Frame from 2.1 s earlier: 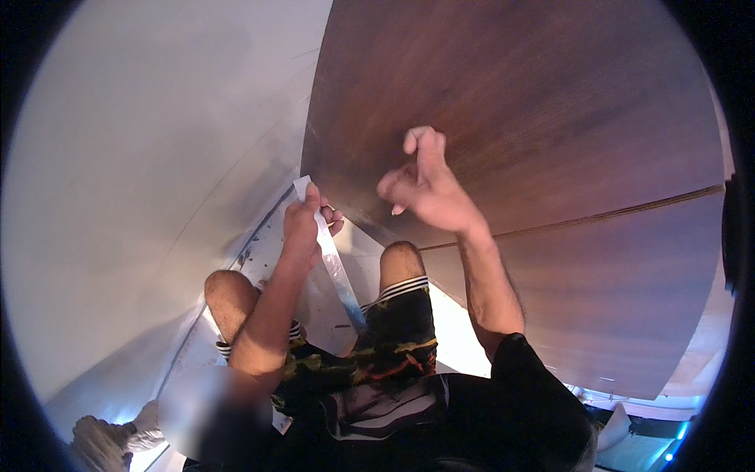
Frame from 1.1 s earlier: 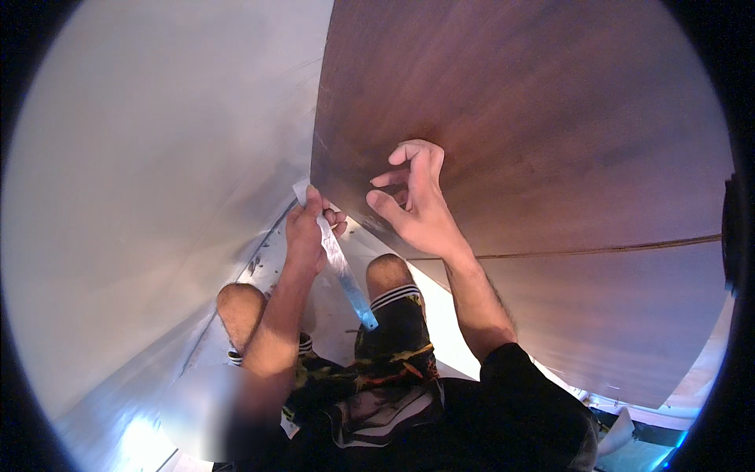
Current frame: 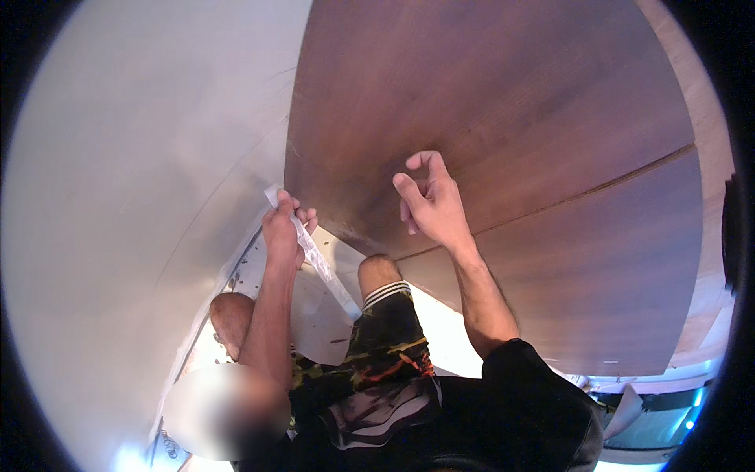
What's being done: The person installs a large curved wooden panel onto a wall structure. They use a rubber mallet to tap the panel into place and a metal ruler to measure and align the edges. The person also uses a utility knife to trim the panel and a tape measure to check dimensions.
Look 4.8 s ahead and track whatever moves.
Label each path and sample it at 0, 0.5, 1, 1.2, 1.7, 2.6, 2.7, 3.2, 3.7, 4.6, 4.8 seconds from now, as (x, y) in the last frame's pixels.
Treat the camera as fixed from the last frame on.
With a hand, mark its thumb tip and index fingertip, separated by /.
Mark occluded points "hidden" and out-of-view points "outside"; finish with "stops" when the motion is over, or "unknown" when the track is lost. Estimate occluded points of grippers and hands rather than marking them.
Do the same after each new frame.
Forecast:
steel ruler: (313, 253) (311, 252) (309, 252) (308, 252) (308, 254) (363, 304) (364, 300) (365, 295) stops
left hand: (283, 191)/(296, 204) (281, 188)/(296, 203) (280, 190)/(296, 204) (279, 189)/(295, 203) (277, 190)/(294, 204) (386, 132)/(366, 138) (378, 134)/(360, 142) (400, 137)/(380, 148) (418, 140)/(397, 151) (418, 143)/(391, 149) (401, 132)/(379, 144)
right hand: (394, 184)/(405, 176) (399, 162)/(409, 162) (378, 165)/(397, 157) (372, 163)/(393, 155) (362, 189)/(377, 184) (360, 309)/(354, 311) (363, 308)/(358, 310) (365, 302)/(359, 305) stops

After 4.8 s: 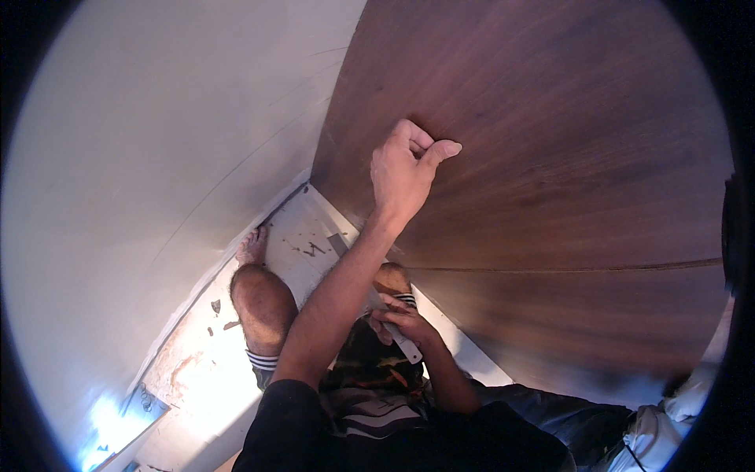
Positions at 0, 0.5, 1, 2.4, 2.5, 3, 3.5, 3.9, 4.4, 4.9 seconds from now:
steel ruler: (375, 300) (376, 299) (371, 301) (375, 299) (374, 299) (377, 300) (510, 371) (477, 340) (410, 290) (404, 289)
left hand: (454, 147)/(426, 153) (454, 145)/(428, 149) (466, 154)/(439, 156) (504, 164)/(474, 164) (506, 163)/(474, 163) (488, 140)/(456, 142) (479, 169)/(440, 158) (459, 150)/(425, 148) (454, 154)/(426, 153) (451, 153)/(427, 152)
right hand: (377, 312)/(369, 308) (377, 311)/(371, 307) (371, 312)/(368, 309) (375, 313)/(369, 298) (375, 313)/(368, 296) (378, 315)/(373, 312) (468, 346)/(453, 336) (453, 285)/(456, 266) (428, 249)/(419, 232) (420, 242)/(417, 227)

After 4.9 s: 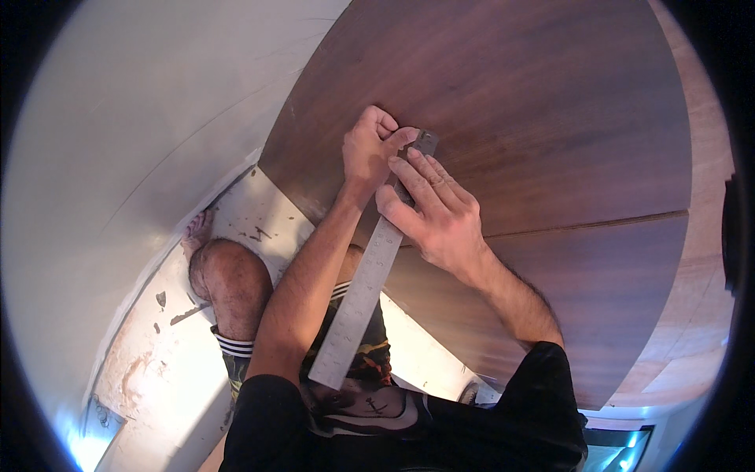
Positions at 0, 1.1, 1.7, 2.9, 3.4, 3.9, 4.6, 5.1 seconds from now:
steel ruler: (379, 255) (371, 248) (379, 264) (403, 274) (399, 339) (357, 335) (354, 324) (355, 328)
left hand: (416, 132)/(392, 131) (410, 132)/(389, 133) (410, 131)/(388, 132) (421, 139)/(387, 130) (455, 162)/(406, 132) (439, 147)/(399, 123) (430, 138)/(391, 129) (428, 137)/(395, 126)
right hand: (393, 209)/(392, 193) (392, 207)/(388, 192) (399, 211)/(392, 195) (413, 228)/(417, 215) (392, 294)/(393, 283) (372, 334)/(365, 321) (364, 322)/(363, 305) (363, 324)/(363, 307)

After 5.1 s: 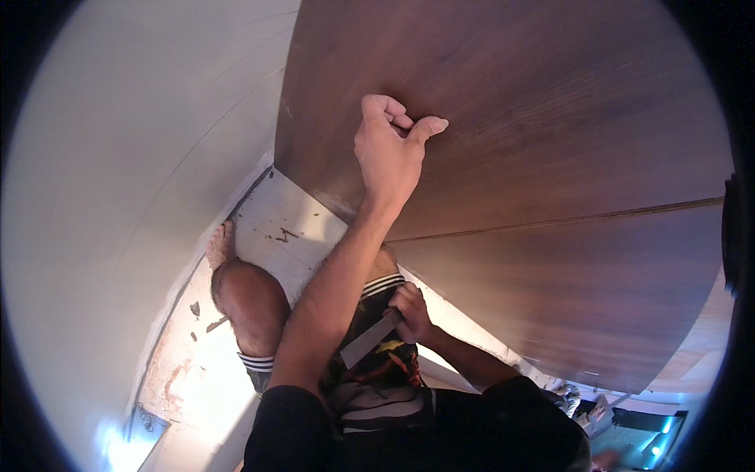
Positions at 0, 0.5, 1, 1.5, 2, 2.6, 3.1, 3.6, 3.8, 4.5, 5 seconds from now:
steel ruler: (383, 327) (383, 324) (382, 326) (384, 323) (391, 319) (402, 312) (400, 317) (398, 319) (400, 321) (395, 324) (396, 327)
left hand: (436, 121)/(397, 114) (438, 123)/(407, 122) (445, 122)/(415, 119) (456, 105)/(418, 102) (467, 107)/(422, 105) (443, 115)/(365, 72) (455, 133)/(369, 80) (447, 126)/(368, 79) (446, 123)/(365, 77) (445, 135)/(364, 82) (441, 132)/(358, 81)

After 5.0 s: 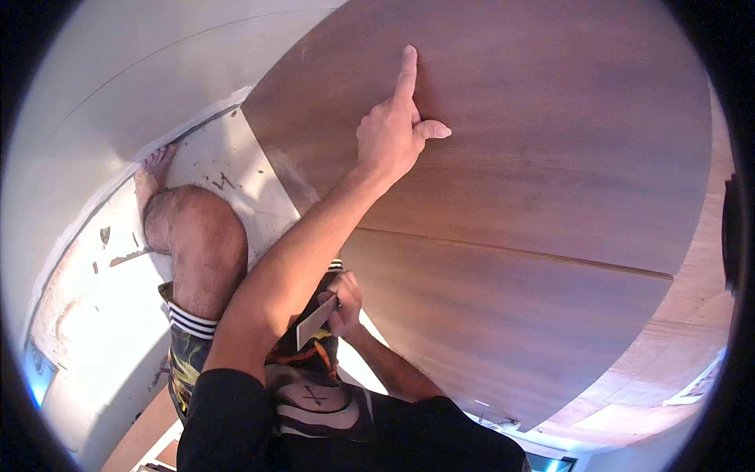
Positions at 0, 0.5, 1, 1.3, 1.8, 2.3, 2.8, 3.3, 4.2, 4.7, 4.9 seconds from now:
steel ruler: (326, 310) (324, 309) (332, 265) (340, 220) (335, 207) (331, 205) (319, 199) (350, 209) (358, 277) (411, 223) (419, 217)
left hand: (453, 133)/(404, 56) (456, 130)/(410, 55) (412, 135)/(383, 60) (392, 128)/(380, 63) (392, 122)/(380, 72) (391, 118)/(390, 75) (395, 112)/(394, 81) (430, 139)/(381, 59) (447, 127)/(387, 57) (426, 125)/(387, 51) (420, 123)/(386, 52)
right hand: (325, 304)/(329, 295) (324, 302)/(329, 296) (329, 209)/(373, 212) (352, 156)/(386, 166) (351, 146)/(391, 163) (348, 147)/(385, 164) (344, 142)/(379, 157) (350, 225)/(358, 220) (347, 292)/(358, 262) (401, 224)/(430, 193) (409, 210)/(435, 182)

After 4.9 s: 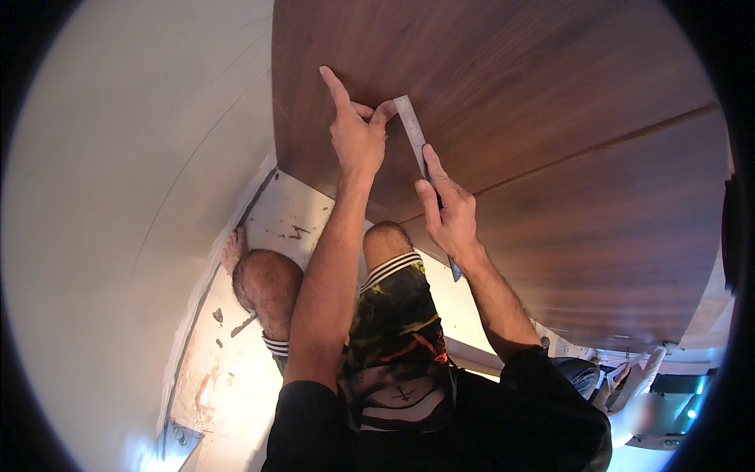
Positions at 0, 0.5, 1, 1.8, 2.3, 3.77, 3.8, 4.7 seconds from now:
steel ruler: (432, 186) (430, 188) (416, 196) (430, 195) (436, 194) (418, 200) (416, 199) (422, 213)
left hand: (389, 108)/(321, 78) (386, 110)/(320, 76) (387, 109)/(318, 72) (386, 111)/(320, 76) (388, 110)/(320, 75) (401, 114)/(405, 129) stops
right hand: (420, 185)/(428, 149) (418, 185)/(425, 151) (412, 196)/(419, 160) (418, 186)/(427, 157) (422, 185)/(429, 155) (408, 152)/(397, 158) (407, 151)/(396, 158) (411, 153)/(398, 171)

